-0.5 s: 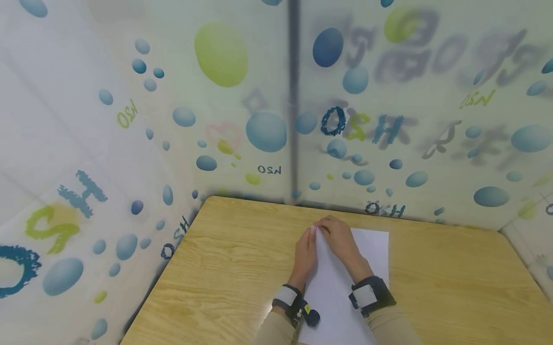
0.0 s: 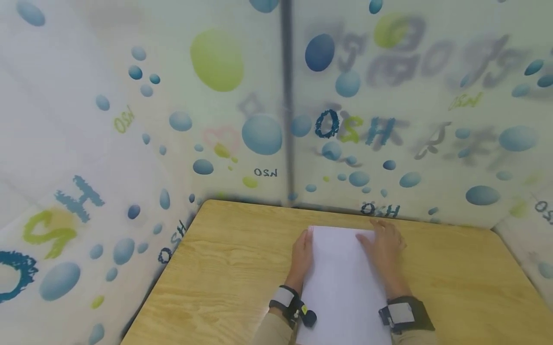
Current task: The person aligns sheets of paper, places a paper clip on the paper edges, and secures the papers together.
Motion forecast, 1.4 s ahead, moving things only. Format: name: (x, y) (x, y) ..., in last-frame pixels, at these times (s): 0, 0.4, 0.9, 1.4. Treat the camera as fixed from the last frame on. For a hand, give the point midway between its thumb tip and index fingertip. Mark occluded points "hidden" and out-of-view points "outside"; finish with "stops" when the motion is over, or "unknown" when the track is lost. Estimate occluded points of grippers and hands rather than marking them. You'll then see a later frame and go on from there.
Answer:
left hand: (308, 235) (307, 236) (307, 247) (305, 252)
right hand: (359, 227) (372, 247) (375, 256) (380, 269)

